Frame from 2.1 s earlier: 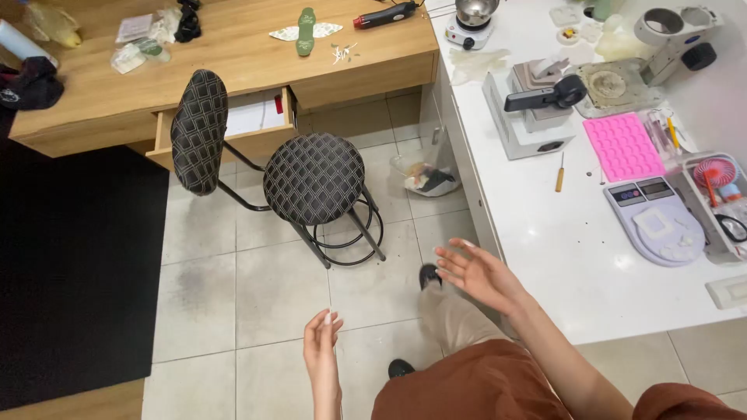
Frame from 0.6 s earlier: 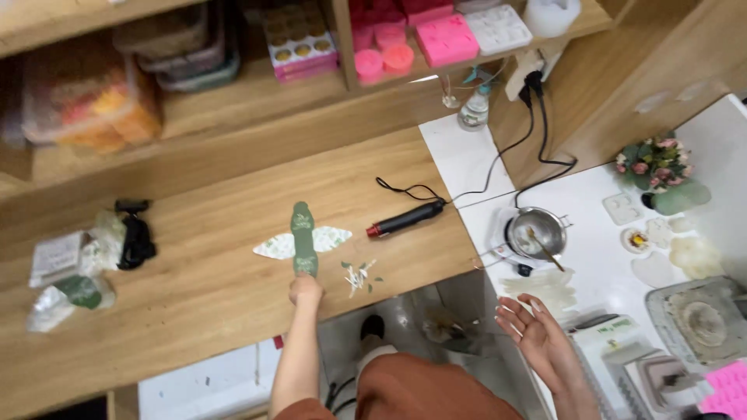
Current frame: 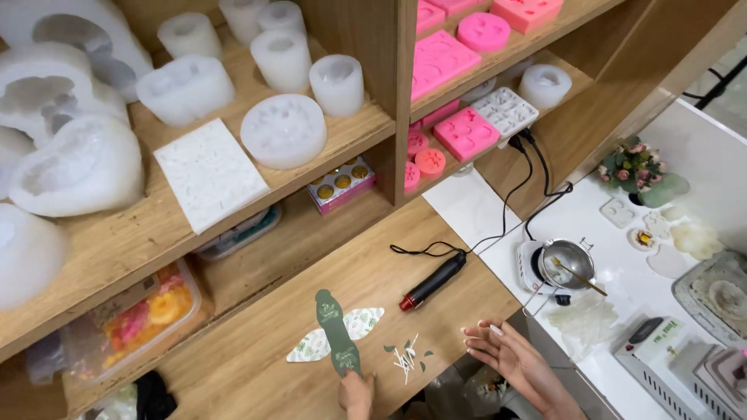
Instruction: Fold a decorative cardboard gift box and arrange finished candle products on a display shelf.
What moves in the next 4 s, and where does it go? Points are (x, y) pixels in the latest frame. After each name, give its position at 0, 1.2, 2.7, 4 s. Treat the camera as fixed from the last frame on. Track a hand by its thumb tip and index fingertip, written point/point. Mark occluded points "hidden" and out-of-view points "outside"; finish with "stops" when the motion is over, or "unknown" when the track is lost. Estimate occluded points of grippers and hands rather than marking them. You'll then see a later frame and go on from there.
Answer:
green and white petal-shaped cardboard gift box blank: (336, 334) (324, 358) (328, 341) (381, 360)
left hand: (377, 372)/(355, 374) outside (346, 366)/(313, 368) (369, 380)/(379, 392)
right hand: (501, 328)/(480, 323) (496, 396)/(483, 393) (477, 414)/(465, 412) (472, 377)/(456, 363)

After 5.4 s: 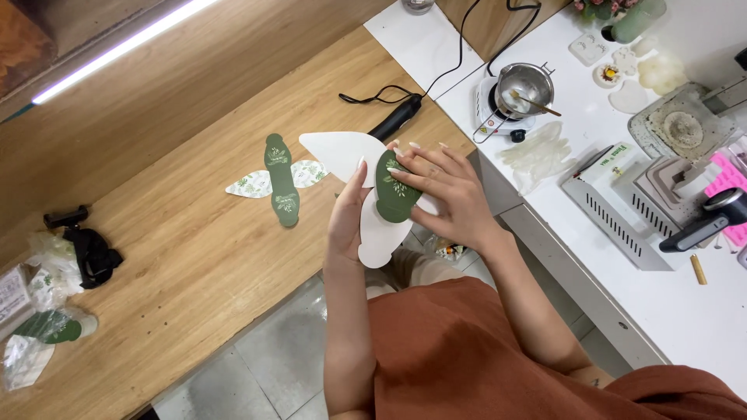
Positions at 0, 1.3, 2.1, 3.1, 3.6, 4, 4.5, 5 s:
green and white petal-shaped cardboard gift box blank: (383, 187) (386, 185) (387, 178) (380, 186) (371, 195) (362, 193) (348, 195) (315, 205)
left hand: (363, 163)/(395, 146) (356, 177)/(371, 152) (395, 188)/(395, 171) (362, 167)/(369, 164) (350, 172)/(361, 169) (341, 174)/(353, 176) (329, 181)/(337, 180) (298, 192)/(305, 194)
right hand: (408, 208)/(394, 173) (411, 210)/(407, 188) (397, 167)/(419, 123) (387, 163)/(386, 144) (370, 180)/(366, 152) (363, 179)/(379, 160) (338, 176)/(355, 172) (313, 184)/(314, 181)

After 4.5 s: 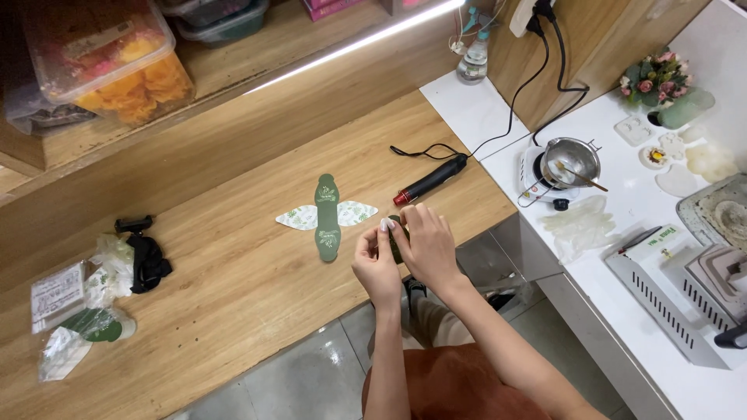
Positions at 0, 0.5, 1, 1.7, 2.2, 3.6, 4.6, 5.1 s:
green and white petal-shaped cardboard gift box blank: (396, 243) (364, 247) (294, 285) (274, 293) (368, 279) (444, 274) (483, 306) (482, 318)
left hand: (380, 227)/(386, 227) (350, 233)/(355, 235) (267, 275)/(272, 278) (245, 292)/(254, 294) (316, 272)/(315, 282) (436, 220)/(438, 211) (431, 261)/(437, 265) (442, 283)/(441, 270)
right hand: (391, 224)/(406, 222) (365, 228)/(366, 226) (378, 191)/(382, 202) (392, 239)/(398, 239) (388, 224)/(375, 243) (451, 220)/(437, 218) (448, 274)/(453, 273) (456, 295)/(460, 293)

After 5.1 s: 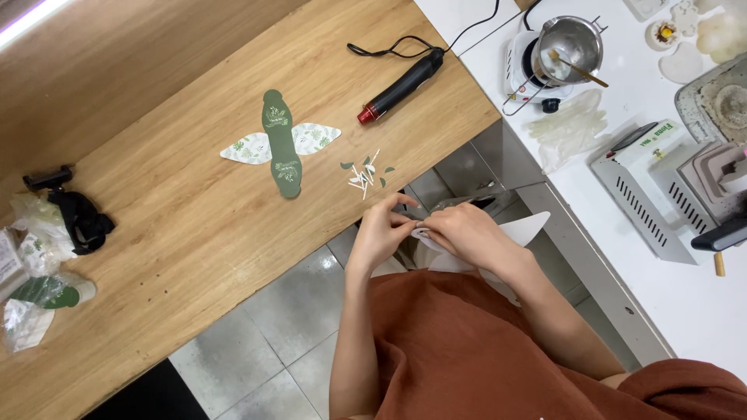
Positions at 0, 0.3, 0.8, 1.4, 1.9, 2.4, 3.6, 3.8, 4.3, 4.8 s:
green and white petal-shaped cardboard gift box blank: (455, 254) (448, 245) (368, 225) (407, 207) (400, 202) (402, 227) (407, 237) (409, 240) (397, 237) (395, 246)
left hand: (412, 220)/(411, 206) (418, 214)/(411, 200) (386, 173)/(371, 159) (355, 151)/(351, 149) (323, 152)/(347, 141) (384, 185)/(381, 160) (394, 194)/(392, 167) (395, 192)/(388, 161) (385, 188)/(382, 160) (370, 192)/(368, 165)
right hand: (427, 233)/(432, 230) (428, 227)/(431, 222) (389, 200)/(386, 183) (421, 184)/(426, 177) (449, 158)/(459, 166) (412, 177)/(405, 144) (401, 183)/(401, 160) (399, 180)/(403, 152) (408, 162)/(392, 152) (383, 179)/(375, 176)

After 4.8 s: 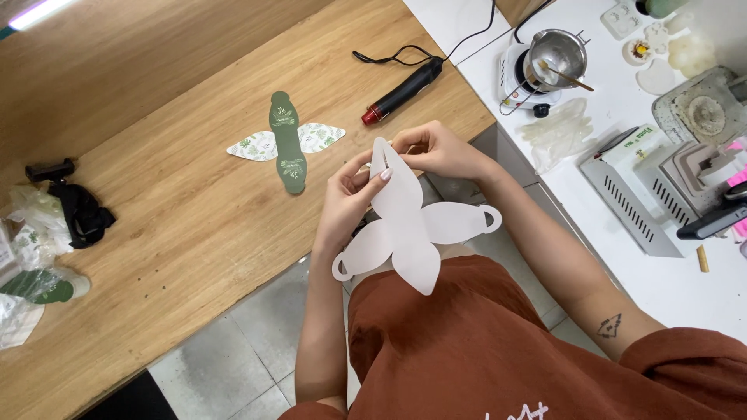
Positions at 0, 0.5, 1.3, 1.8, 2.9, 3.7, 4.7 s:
green and white petal-shaped cardboard gift box blank: (406, 226) (382, 220) (322, 197) (355, 188) (420, 184) (404, 206) (404, 216)
left hand: (385, 172)/(381, 150) (347, 154)/(360, 149) (225, 179)/(235, 164) (267, 183)/(281, 170) (376, 152)/(340, 128) (387, 158)/(385, 145) (397, 166)/(397, 157)
right hand: (396, 161)/(388, 160) (371, 168)/(378, 165) (385, 156)/(390, 151) (381, 141)/(372, 130) (444, 132)/(440, 112) (408, 159)/(408, 151) (415, 143)/(404, 151)

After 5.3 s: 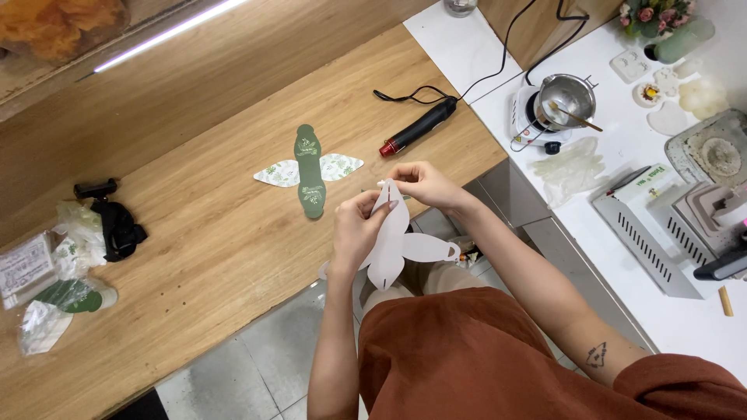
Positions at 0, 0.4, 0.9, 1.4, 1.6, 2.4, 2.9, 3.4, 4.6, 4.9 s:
green and white petal-shaped cardboard gift box blank: (389, 243) (376, 264) (322, 212) (360, 205) (377, 199) (375, 204) (380, 211) (386, 213) (422, 226) (422, 237)
left hand: (393, 201)/(391, 197) (393, 236)/(390, 222) (277, 192)/(267, 184) (296, 184)/(286, 174) (307, 180)/(319, 163) (321, 209)/(364, 172) (370, 186)/(346, 171) (399, 192)/(340, 181) (414, 207)/(413, 201) (413, 214)/(415, 207)
right hand: (387, 183)/(387, 191) (362, 161)/(360, 168) (398, 183)/(405, 183) (421, 137)/(390, 144) (404, 165)/(398, 152) (400, 231)/(382, 203) (441, 176)/(421, 172) (423, 191)/(424, 166) (438, 200)/(429, 182) (440, 210)/(430, 200)

